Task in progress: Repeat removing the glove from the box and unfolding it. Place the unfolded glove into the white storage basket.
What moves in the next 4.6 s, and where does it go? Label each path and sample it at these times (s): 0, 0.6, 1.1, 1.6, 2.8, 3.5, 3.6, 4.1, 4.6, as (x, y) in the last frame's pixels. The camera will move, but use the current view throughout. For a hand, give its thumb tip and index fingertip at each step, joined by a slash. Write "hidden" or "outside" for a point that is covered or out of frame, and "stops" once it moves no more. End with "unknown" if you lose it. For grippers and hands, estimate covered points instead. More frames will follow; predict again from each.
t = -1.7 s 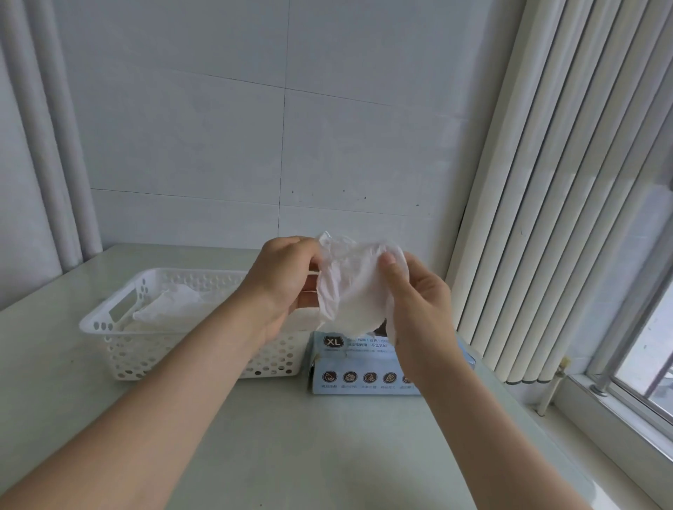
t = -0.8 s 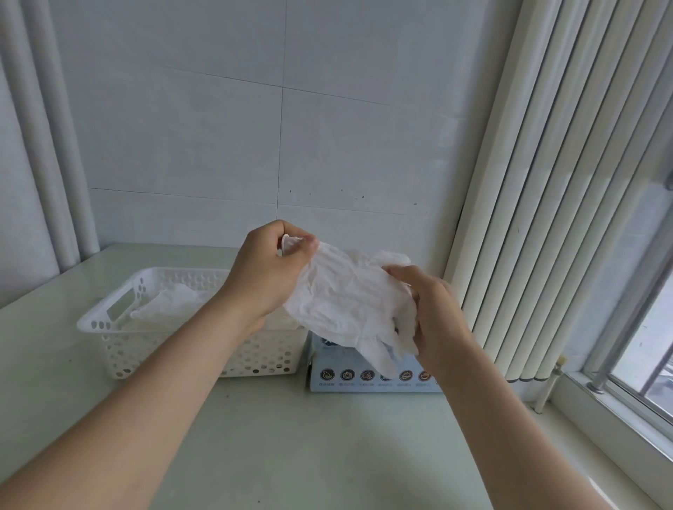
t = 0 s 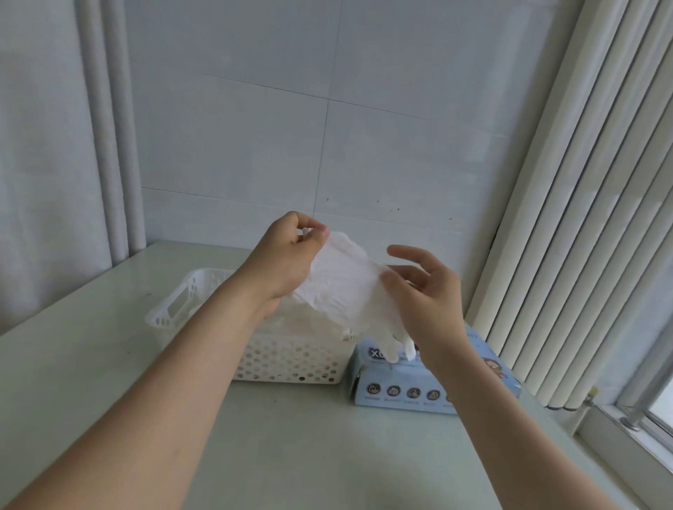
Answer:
white disposable glove: (347, 289) (260, 310) (273, 310) (258, 311) stops
white disposable glove: hidden hidden hidden hidden (437, 320) (438, 310) (425, 305) (411, 319) (386, 297)
left hand: (323, 226)/(323, 232) (225, 270)/(214, 260) (272, 319)/(262, 313) (381, 307)/(385, 295) (418, 377)/(393, 329) (442, 345)/(417, 331) (440, 332)/(422, 336) (391, 301)/(381, 326) (375, 259)/(394, 276)
right hand: (389, 274)/(389, 250) (293, 274)/(287, 267) (296, 309)/(293, 328) (429, 313)/(411, 315) (466, 291)/(457, 296) (466, 277)/(457, 279) (449, 280)/(443, 281) (422, 315)/(428, 299) (440, 329)/(421, 326)

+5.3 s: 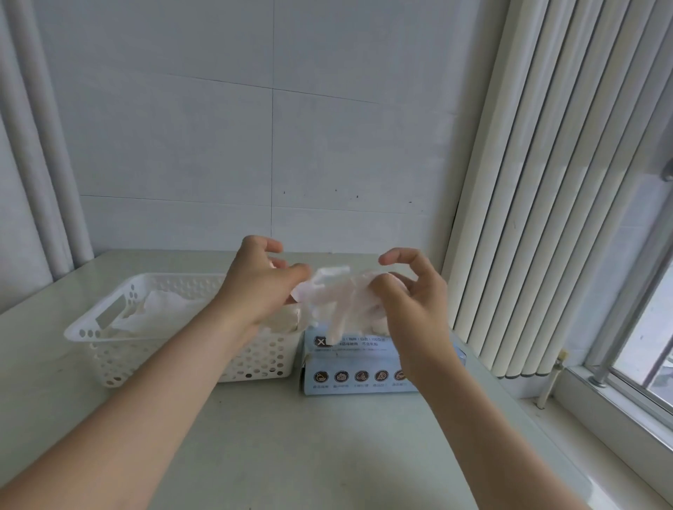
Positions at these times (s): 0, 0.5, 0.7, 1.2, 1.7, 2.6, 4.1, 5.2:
white disposable glove: (342, 300) (341, 315) (346, 313) (337, 313) (341, 317) (307, 281) (175, 301) (195, 313)
left hand: (310, 266)/(287, 247) (363, 271)/(359, 265) (326, 250)/(337, 259) (344, 259)/(347, 265) (355, 252)/(358, 270) (272, 207)/(278, 234) (200, 286)/(204, 292) (226, 274)/(236, 267)
right hand: (380, 287)/(382, 266) (348, 283)/(368, 252) (359, 287)/(369, 249) (354, 281)/(361, 267) (366, 254)/(360, 262) (357, 279)/(356, 280) (261, 304)/(252, 323) (252, 285)/(247, 304)

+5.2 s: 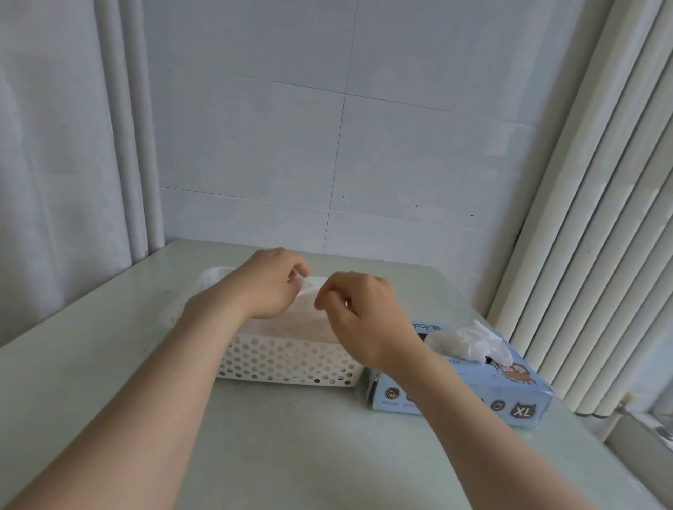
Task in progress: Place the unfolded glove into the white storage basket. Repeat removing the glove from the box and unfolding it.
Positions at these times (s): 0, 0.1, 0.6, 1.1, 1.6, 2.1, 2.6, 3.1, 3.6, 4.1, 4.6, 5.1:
white disposable glove: (469, 343) (469, 343) (442, 342) (446, 333) (443, 326) (428, 321) (403, 296) (403, 293) (449, 312) (442, 324) (432, 330) (427, 328)
left hand: (300, 276)/(308, 270) (314, 266)/(330, 269) (426, 343)/(407, 347) (423, 334)/(428, 312) (430, 307)/(406, 336) (398, 285)/(406, 300) (367, 253)/(379, 266) (362, 249)/(374, 259) (397, 280)/(413, 272) (440, 279)/(453, 294) (473, 312)/(451, 289) (416, 271)/(407, 300)
right hand: (334, 292)/(324, 309) (367, 295)/(346, 299) (467, 335)/(470, 317) (428, 304)/(421, 310) (440, 313)/(448, 278) (461, 328)/(446, 300) (434, 334)/(433, 329) (422, 332)/(426, 339) (486, 289)/(485, 285) (446, 289)/(474, 271) (458, 281)/(454, 288) (450, 284)/(453, 294)

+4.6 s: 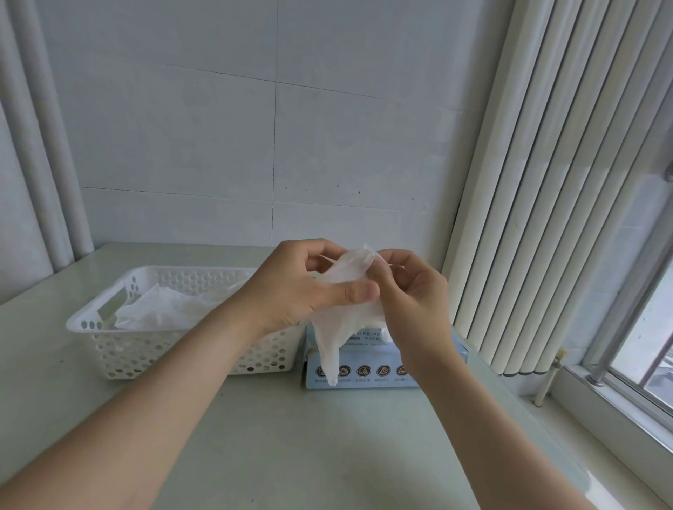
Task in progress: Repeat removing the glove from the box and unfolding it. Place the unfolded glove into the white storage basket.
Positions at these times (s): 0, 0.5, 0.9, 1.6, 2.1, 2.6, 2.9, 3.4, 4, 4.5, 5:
white disposable glove: (345, 305) (345, 304) (348, 309) (316, 269) (233, 286) (206, 302) (234, 304) (198, 307) stops
white disposable glove: (375, 324) (375, 324) (375, 324) (375, 324) (375, 324) (375, 324) (375, 324) (375, 324) (374, 321) (390, 304) (373, 304)
left hand: (378, 284)/(364, 265) (333, 251)/(327, 281) (350, 256)/(349, 280) (262, 205)/(273, 221) (172, 251)/(172, 256) (162, 270)/(167, 250) (242, 301)/(239, 302) (341, 297)/(338, 300) (352, 326)/(333, 334) (347, 325)/(328, 337) (357, 348)/(343, 294)
right hand: (372, 258)/(370, 265) (366, 261)/(370, 271) (366, 262)/(372, 268) (356, 270)/(353, 269) (288, 258)/(301, 234) (260, 294)/(266, 318) (256, 292)/(264, 315) (363, 322)/(365, 304) (400, 311)/(395, 318) (423, 257)/(414, 258) (400, 274)/(393, 271)

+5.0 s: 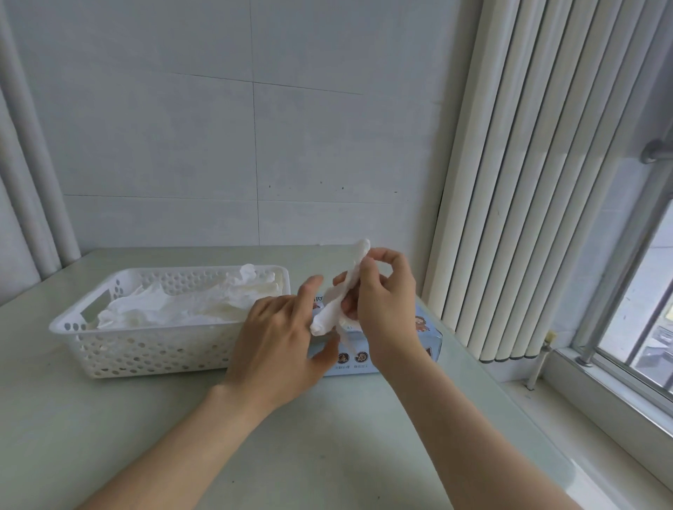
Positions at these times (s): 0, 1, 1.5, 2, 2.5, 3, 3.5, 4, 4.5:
white disposable glove: (343, 292) (308, 307) (313, 294) (299, 301) (319, 324) (307, 285) (305, 322) (279, 309) (217, 276)
left hand: (333, 336)/(319, 285) (275, 302)/(291, 290) (330, 301)/(313, 302) (300, 272)/(292, 282) (282, 262)/(274, 278) (282, 285)/(267, 259) (335, 280)/(321, 286) (249, 239)/(222, 280) (160, 233)/(142, 272)
right hand: (372, 264)/(365, 260) (340, 307)/(325, 299) (336, 261)/(335, 284) (320, 299)/(314, 284) (309, 287)/(322, 278) (350, 272)/(334, 247) (306, 268)/(319, 280) (302, 314)/(302, 316) (276, 257)/(284, 250)

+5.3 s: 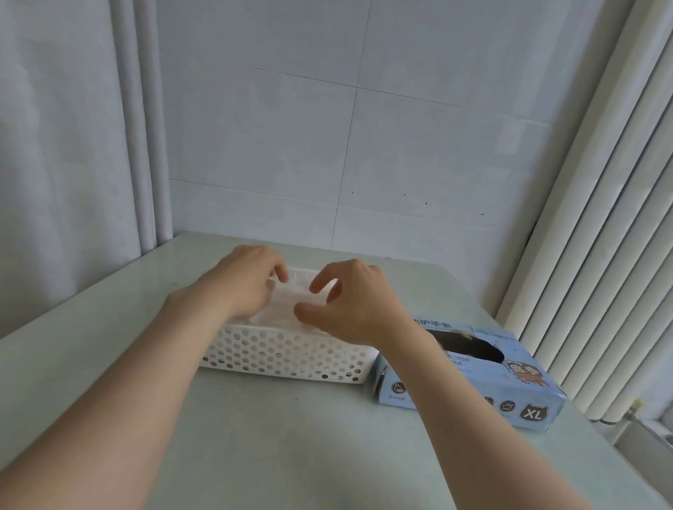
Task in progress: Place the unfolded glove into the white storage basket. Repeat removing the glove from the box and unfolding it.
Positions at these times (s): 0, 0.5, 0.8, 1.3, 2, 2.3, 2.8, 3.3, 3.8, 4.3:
white disposable glove: (289, 303) (320, 304) (314, 299) (271, 302) stops
white disposable glove: hidden hidden hidden hidden (426, 345) (432, 348) (431, 349) (466, 323) (479, 340) (454, 332)
left hand: (269, 278)/(285, 276) (314, 301)/(310, 282) (324, 312)/(314, 301) (378, 293)/(382, 295) (424, 351)/(391, 345) (445, 378)/(404, 339) (445, 379)/(403, 339) (442, 376)/(416, 334) (441, 377)/(418, 331) (444, 377)/(415, 337)
right hand: (299, 307)/(311, 291) (361, 311)/(338, 274) (332, 310)/(344, 326) (440, 301)/(425, 303) (458, 350)/(448, 359) (457, 349)/(437, 350) (447, 350)/(455, 356) (504, 298)/(487, 286) (496, 286)/(496, 272) (477, 297)/(467, 305)

